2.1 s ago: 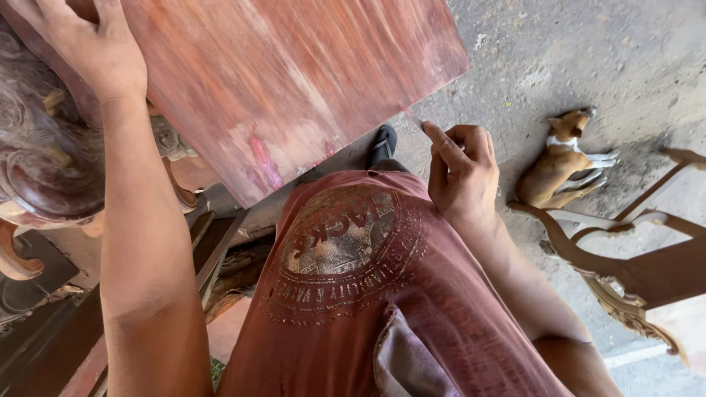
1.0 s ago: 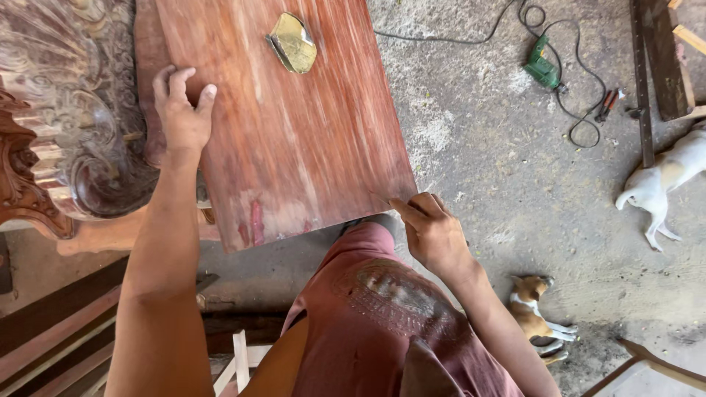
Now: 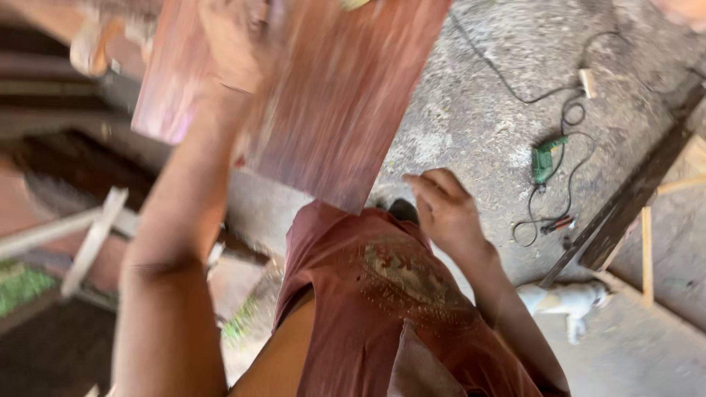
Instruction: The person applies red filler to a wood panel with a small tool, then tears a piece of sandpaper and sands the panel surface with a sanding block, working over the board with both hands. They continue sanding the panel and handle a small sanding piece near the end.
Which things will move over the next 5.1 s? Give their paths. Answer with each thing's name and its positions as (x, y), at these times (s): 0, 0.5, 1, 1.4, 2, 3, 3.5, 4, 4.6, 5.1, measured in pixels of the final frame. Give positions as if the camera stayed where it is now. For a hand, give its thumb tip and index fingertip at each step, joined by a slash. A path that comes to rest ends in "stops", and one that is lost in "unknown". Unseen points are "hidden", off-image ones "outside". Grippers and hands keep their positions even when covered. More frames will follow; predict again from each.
small metal putty knife: (408, 181) (416, 157) (338, 149) (337, 155) (338, 139) (279, 100) (271, 105) (262, 80) (220, 89) (265, 41)
left hand: (277, 1)/(267, 17) (356, 203)/(329, 208) (371, 185)/(367, 190) (375, 184)/(369, 190) (373, 186)/(369, 186) (378, 177)/(371, 178) (375, 172)/(367, 176) (368, 174)/(362, 177) (376, 178)/(369, 185) (379, 177)/(371, 175)
right hand: (416, 189)/(407, 176) (427, 155)/(411, 150) (334, 161)/(313, 167) (330, 165)/(316, 173) (330, 155)/(315, 162) (268, 115)/(254, 123) (265, 103)/(252, 112) (264, 81)/(254, 82) (228, 90)/(195, 89) (275, 50)/(251, 33)

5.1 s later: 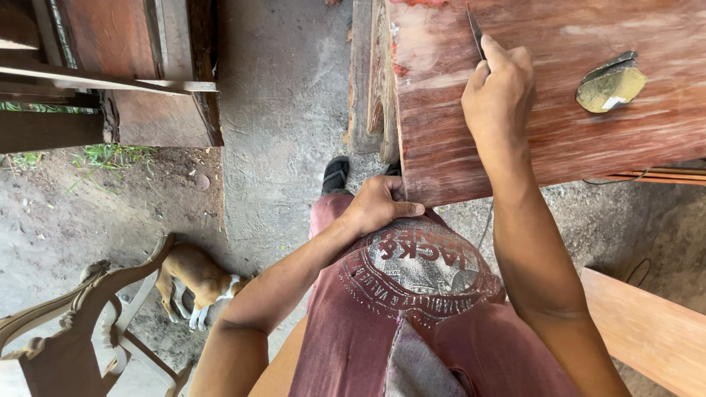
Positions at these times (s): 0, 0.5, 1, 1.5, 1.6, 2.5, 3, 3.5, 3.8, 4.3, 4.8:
small metal putty knife: (484, 53) (441, 48) (411, 47) (396, 38) (377, 52) (436, 55) (430, 50) (447, 52) (421, 49) (437, 57) (395, 39)
left hand: (421, 211)/(412, 203) (404, 199)/(400, 195) (350, 167)/(352, 158) (328, 131)/(330, 134) (330, 131)/(331, 134) (325, 128)/(325, 129) (324, 125)/(324, 126) (323, 124)/(323, 127) (325, 128)/(324, 130) (323, 124)/(322, 127) (321, 120)/(319, 125)
right hand: (480, 65)/(486, 37) (443, 64)/(445, 36) (406, 68)/(416, 43) (388, 61)/(401, 41) (380, 65)/(389, 40) (426, 53)/(420, 31) (416, 44)/(408, 22) (429, 39)/(425, 23) (407, 39)/(404, 21) (433, 74)/(442, 54) (381, 60)/(400, 43)

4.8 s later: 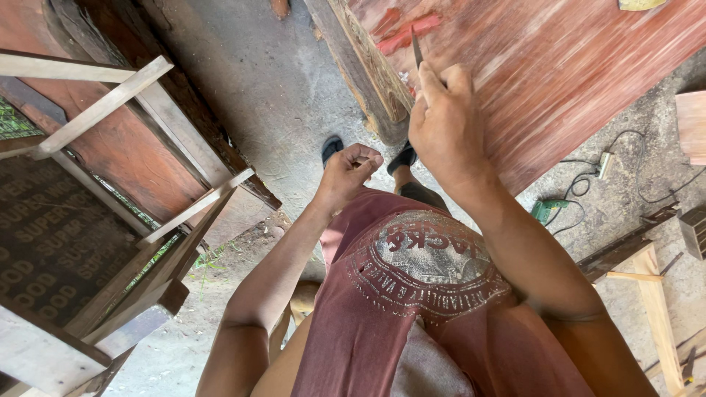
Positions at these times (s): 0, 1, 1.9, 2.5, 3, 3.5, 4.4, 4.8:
small metal putty knife: (420, 66) (427, 74) (475, 52) (419, 60) (400, 70) (438, 68) (482, 147) (599, 224)
left hand: (380, 159)/(378, 162) (376, 157)/(376, 159) (366, 153)/(367, 154) (369, 151)/(370, 154) (363, 154)/(367, 154) (361, 152)/(363, 154) (352, 150)/(346, 162) (451, 194)/(438, 195)
right hand: (419, 94)/(426, 65) (428, 81)/(419, 61) (474, 60)/(471, 40) (414, 86)/(421, 55) (388, 103)/(403, 64) (436, 92)/(431, 68) (490, 157)/(488, 128) (599, 229)/(611, 216)

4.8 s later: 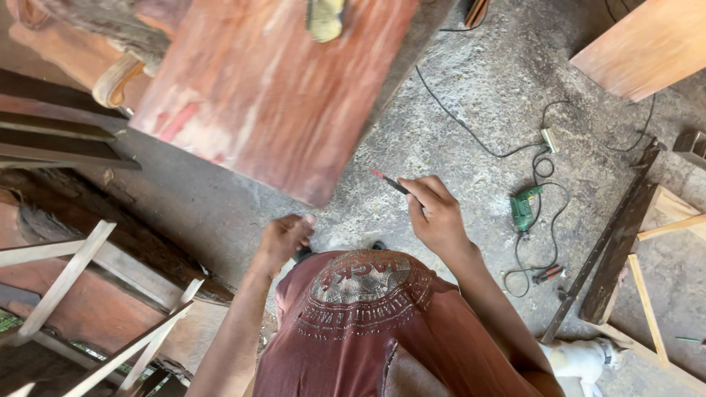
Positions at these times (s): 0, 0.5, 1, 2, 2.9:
small metal putty knife: (404, 191) (545, 192) (528, 68) outside (649, 157)
left hand: (315, 225)/(313, 231) (393, 175)/(385, 188) (424, 68)/(422, 72) outside (588, 44)/(579, 38)
right hand: (410, 195)/(404, 180) (542, 196)/(543, 182) (531, 73)/(529, 64) outside (649, 165)/(652, 161)

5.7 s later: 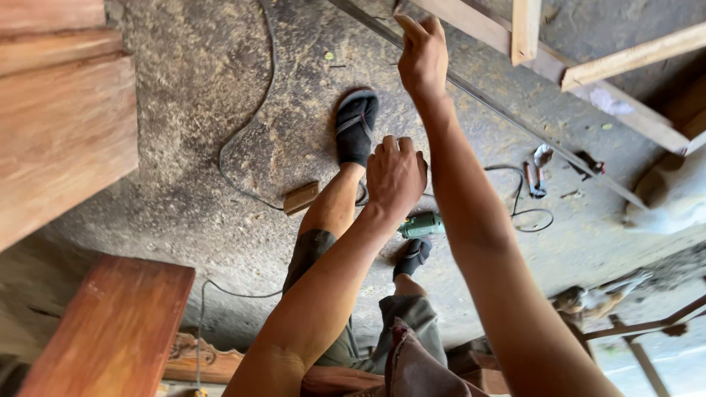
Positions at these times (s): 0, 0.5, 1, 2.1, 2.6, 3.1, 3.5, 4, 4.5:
small metal putty knife: (402, 18) (557, 136) (538, 124) (560, 119) (513, 198) (458, 345) (360, 374) outside (249, 316)
left hand: (419, 155)/(407, 147) (491, 202)/(476, 186) (486, 210)/(474, 195) (480, 203)/(466, 189) (481, 219)/(470, 219) outside outside outside outside
right hand: outside (598, 122)/(618, 105) (578, 117)/(582, 95) (593, 111)/(691, 61) (541, 214)/(544, 199) outside outside outside (245, 339)/(241, 336)

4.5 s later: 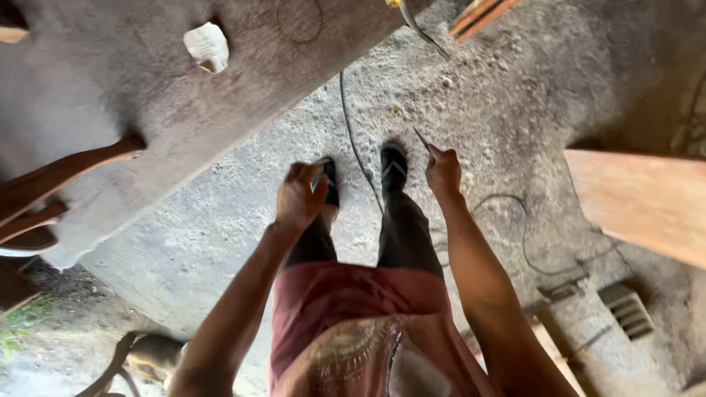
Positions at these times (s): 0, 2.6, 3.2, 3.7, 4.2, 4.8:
small metal putty knife: (428, 147) hidden (354, 34) (295, 24) stops
crumpled off-white sheet: hidden hidden hidden hidden outside (361, 171)
left hand: (323, 173)/(319, 163) (329, 22)/outside (310, 5)/outside (314, 5)/outside (319, 4)/outside (338, 200)/(324, 186)
right hand: (430, 151)/(429, 138) (443, 141)/(444, 125) outside unknown

